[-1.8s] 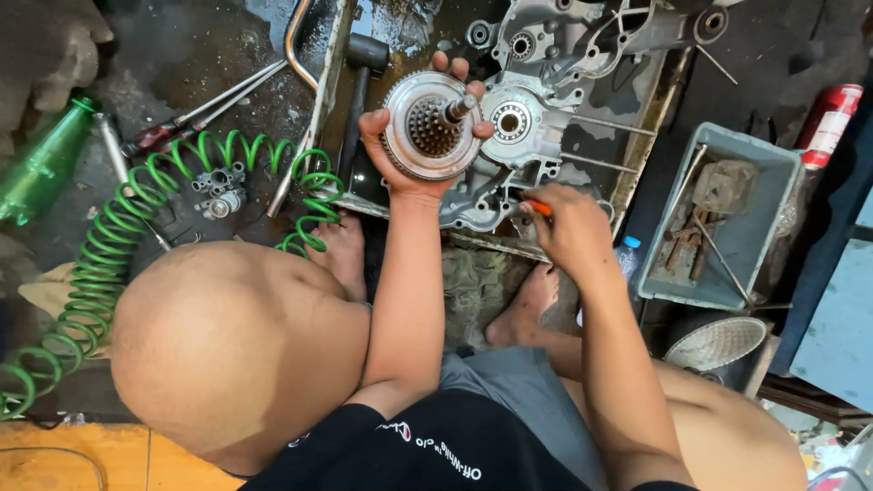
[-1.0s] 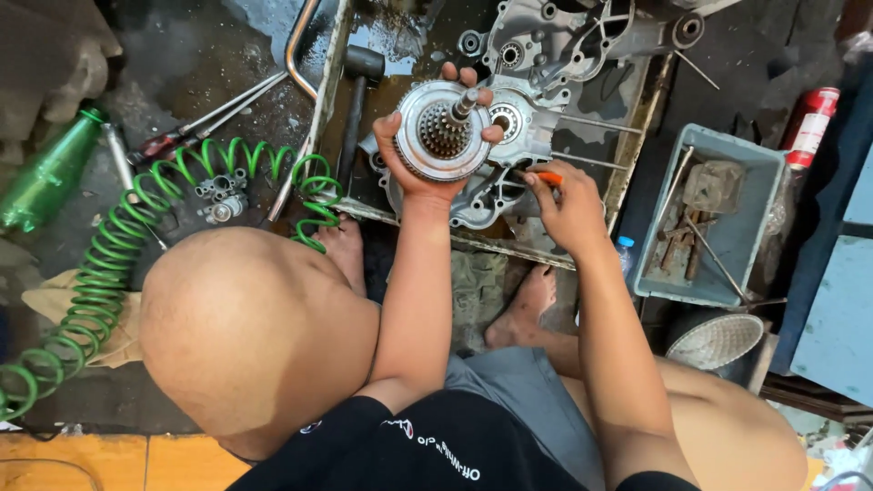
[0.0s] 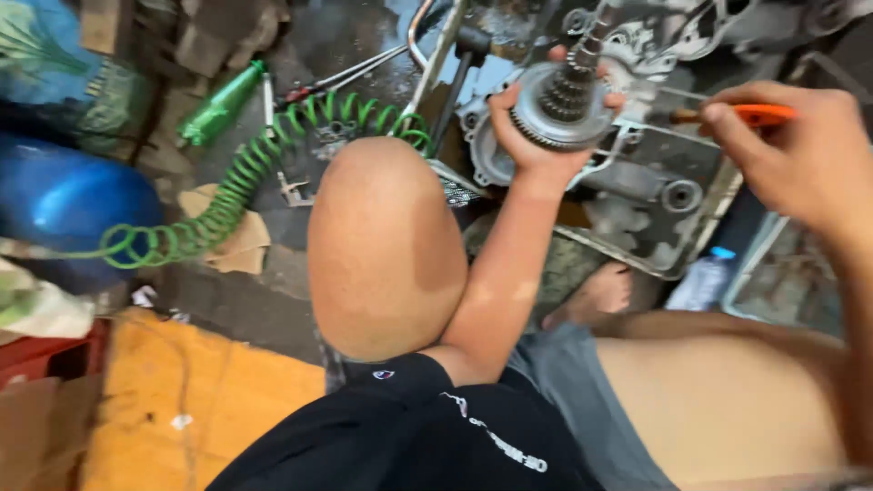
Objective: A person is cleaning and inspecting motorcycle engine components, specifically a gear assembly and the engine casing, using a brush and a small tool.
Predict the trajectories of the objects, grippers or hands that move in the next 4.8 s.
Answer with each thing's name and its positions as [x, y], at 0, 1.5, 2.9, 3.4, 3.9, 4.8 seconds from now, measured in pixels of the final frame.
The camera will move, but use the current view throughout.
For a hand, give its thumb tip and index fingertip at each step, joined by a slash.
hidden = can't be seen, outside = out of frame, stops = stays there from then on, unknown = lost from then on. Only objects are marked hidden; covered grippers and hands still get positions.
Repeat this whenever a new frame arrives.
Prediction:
steel gear cluster shaft assembly: [565, 98] [630, 90] [601, 30] [602, 30] [619, 42] [629, 63]
orange-handled brush: [737, 115] [786, 120] hidden hidden hidden [779, 126]
left hand: [517, 88]/[557, 56] [593, 52]/[616, 58] [560, 5]/[578, 9] outside/[592, 4] [574, 10]/[591, 17] [583, 33]/[611, 31]
right hand: [711, 110]/[706, 113] [747, 108]/[730, 95] unknown

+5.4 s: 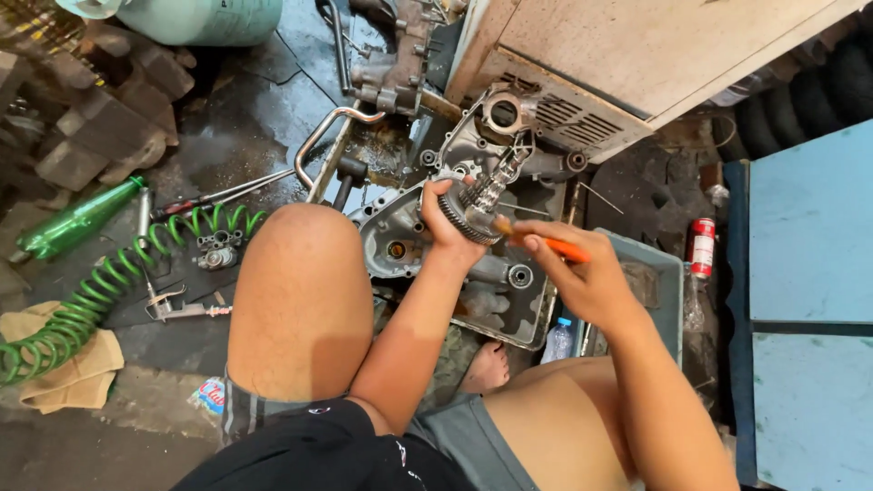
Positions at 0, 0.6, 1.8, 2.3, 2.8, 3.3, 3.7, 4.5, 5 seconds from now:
steel gear cluster shaft assembly: [475, 203] [465, 197] [464, 199] [469, 200] [467, 198] [425, 194] [393, 190] [462, 208] [469, 210]
orange-handled brush: [543, 241] [539, 229] [563, 205] [574, 205] [568, 218] [525, 211] [463, 226] [509, 240] [527, 252]
left hand: [450, 180]/[466, 179] [437, 176]/[456, 175] [430, 187]/[479, 163] [433, 183]/[478, 163] [435, 183]/[464, 172] [388, 184]/[420, 167] [361, 180]/[387, 163] [429, 197]/[436, 177] [444, 200]/[444, 180]
right hand: [528, 234]/[516, 224] [522, 226]/[510, 215] [572, 186]/[547, 194] [575, 189]/[552, 196] [544, 215]/[530, 224] [508, 212]/[505, 221] [451, 231]/[456, 239] [492, 225]/[488, 226] [509, 238]/[505, 240]

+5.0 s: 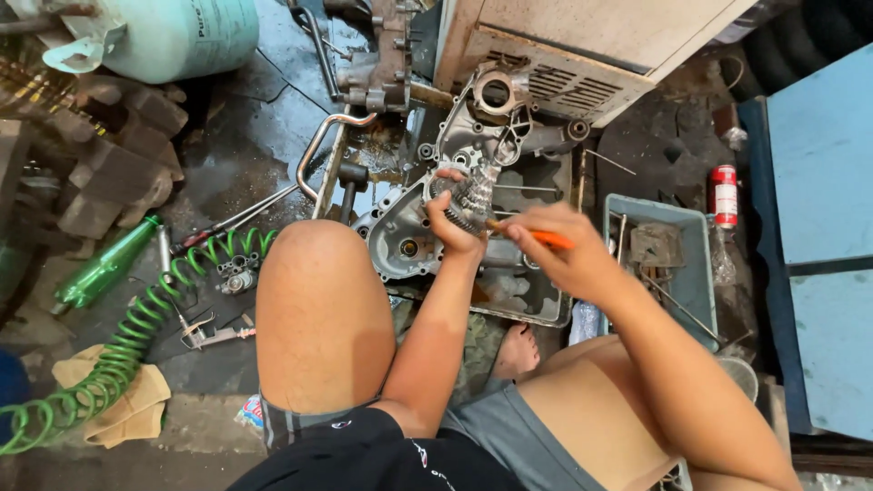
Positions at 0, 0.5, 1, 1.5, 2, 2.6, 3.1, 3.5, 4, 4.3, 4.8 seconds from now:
orange-handled brush: [535, 235] [526, 233] [549, 225] [552, 221] [557, 217] [557, 212] [562, 198] [573, 192] [568, 201] [561, 212] [557, 205]
left hand: [445, 192]/[443, 171] [449, 191]/[447, 169] [444, 186]/[454, 171] [435, 186]/[467, 169] [439, 191]/[485, 173] [434, 191]/[477, 165] [437, 193]/[481, 166] [438, 192]/[482, 167] [441, 191]/[487, 167] [441, 190]/[476, 169] [433, 186]/[463, 168]
right hand: [514, 223]/[510, 226] [508, 222]/[507, 223] [522, 214]/[517, 214] [528, 214]/[517, 214] [535, 207]/[518, 213] [537, 207]/[519, 207] [557, 184]/[538, 195] [557, 179]/[537, 187] [552, 189]/[532, 198] [537, 202]/[522, 214] [532, 203]/[514, 198]

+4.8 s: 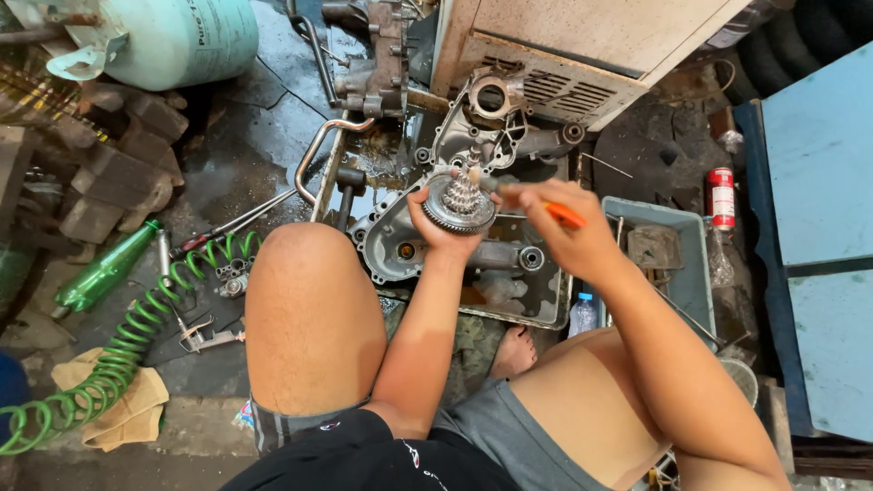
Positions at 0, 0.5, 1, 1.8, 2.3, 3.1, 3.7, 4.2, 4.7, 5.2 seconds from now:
steel gear cluster shaft assembly: [461, 199] [470, 203] [467, 200] [482, 211] [505, 206] [505, 223] [483, 210] [476, 208] [473, 206] [458, 203]
orange-handled brush: [542, 205] [548, 205] [552, 200] [523, 171] [541, 175] [551, 183] [563, 210] [562, 210] [560, 209] [548, 204]
left hand: [425, 189]/[454, 172] [437, 186]/[460, 173] [433, 187]/[454, 174] [436, 193]/[474, 173] [463, 177]/[528, 188] [475, 190]/[505, 181] [452, 182]/[475, 187] [446, 181]/[474, 183] [443, 180]/[476, 180] [447, 180]/[481, 186]
right hand: [517, 203]/[500, 198] [523, 197]/[510, 207] [538, 189]/[520, 188] [505, 172]/[524, 200] [532, 175]/[561, 193] [536, 186]/[561, 207] [536, 205]/[527, 213] [538, 200]/[532, 219] [536, 195]/[526, 220] [519, 197]/[520, 221]

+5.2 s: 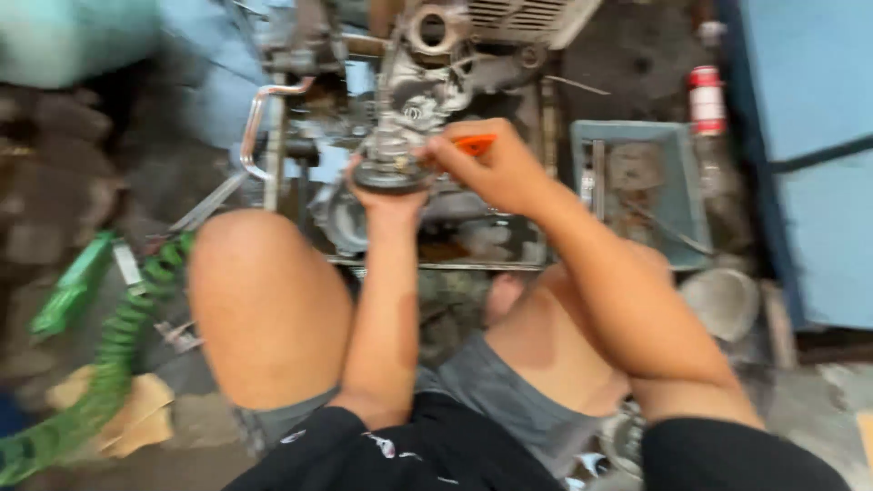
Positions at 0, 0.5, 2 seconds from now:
steel gear cluster shaft assembly: [391, 157] [392, 154] [316, 167]
orange-handled brush: [461, 146] [445, 151] [406, 151]
left hand: [374, 132]/[413, 133] [341, 149]/[378, 131] [277, 156]/[303, 154]
right hand: [426, 145]/[434, 171] [410, 140]/[421, 165] [389, 156]/[401, 156]

